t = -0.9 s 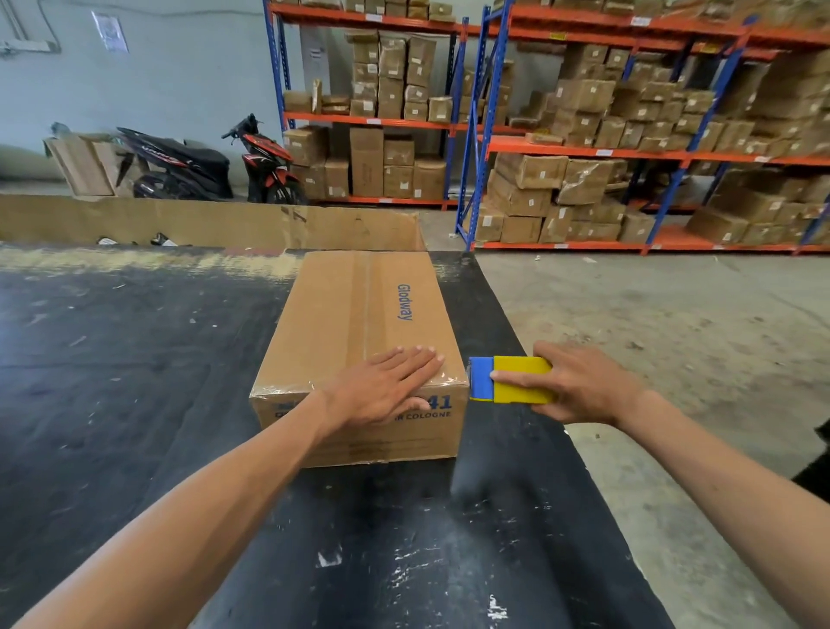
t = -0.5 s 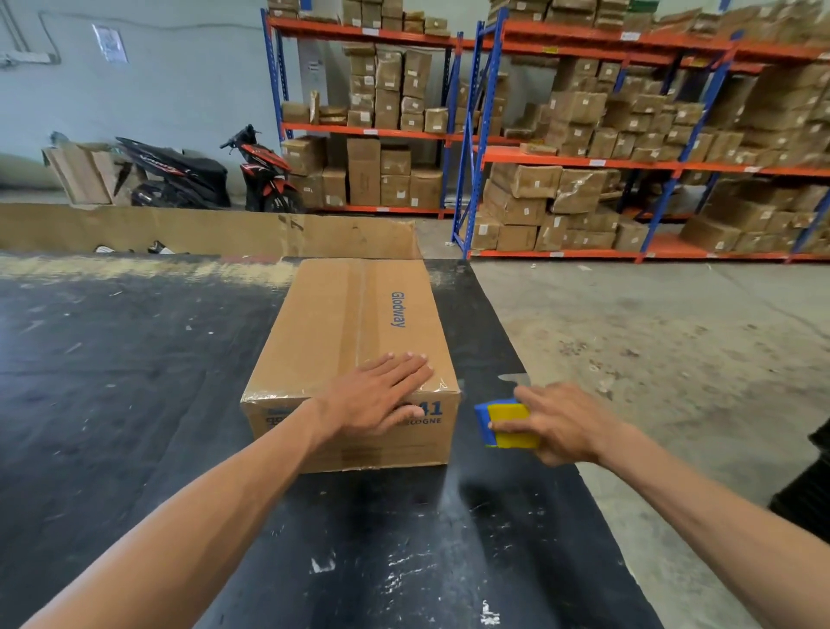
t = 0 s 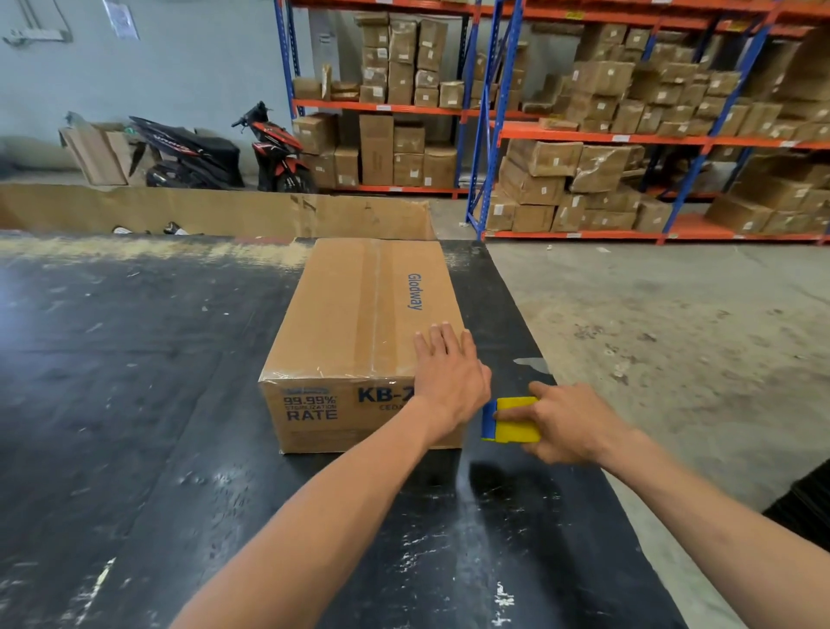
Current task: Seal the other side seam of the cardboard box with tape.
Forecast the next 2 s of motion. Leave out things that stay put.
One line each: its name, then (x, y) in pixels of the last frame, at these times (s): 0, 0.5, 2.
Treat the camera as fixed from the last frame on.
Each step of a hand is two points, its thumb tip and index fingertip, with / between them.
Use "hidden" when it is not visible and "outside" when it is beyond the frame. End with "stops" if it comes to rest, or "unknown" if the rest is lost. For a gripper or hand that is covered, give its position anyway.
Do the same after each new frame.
yellow and blue tape dispenser: (516, 420) (487, 490) (359, 493)
left hand: (478, 361)/(458, 329) (434, 381)/(435, 340) (344, 371)/(353, 326)
right hand: (516, 438)/(485, 406) (476, 480)/(449, 450) (354, 473)/(359, 455)

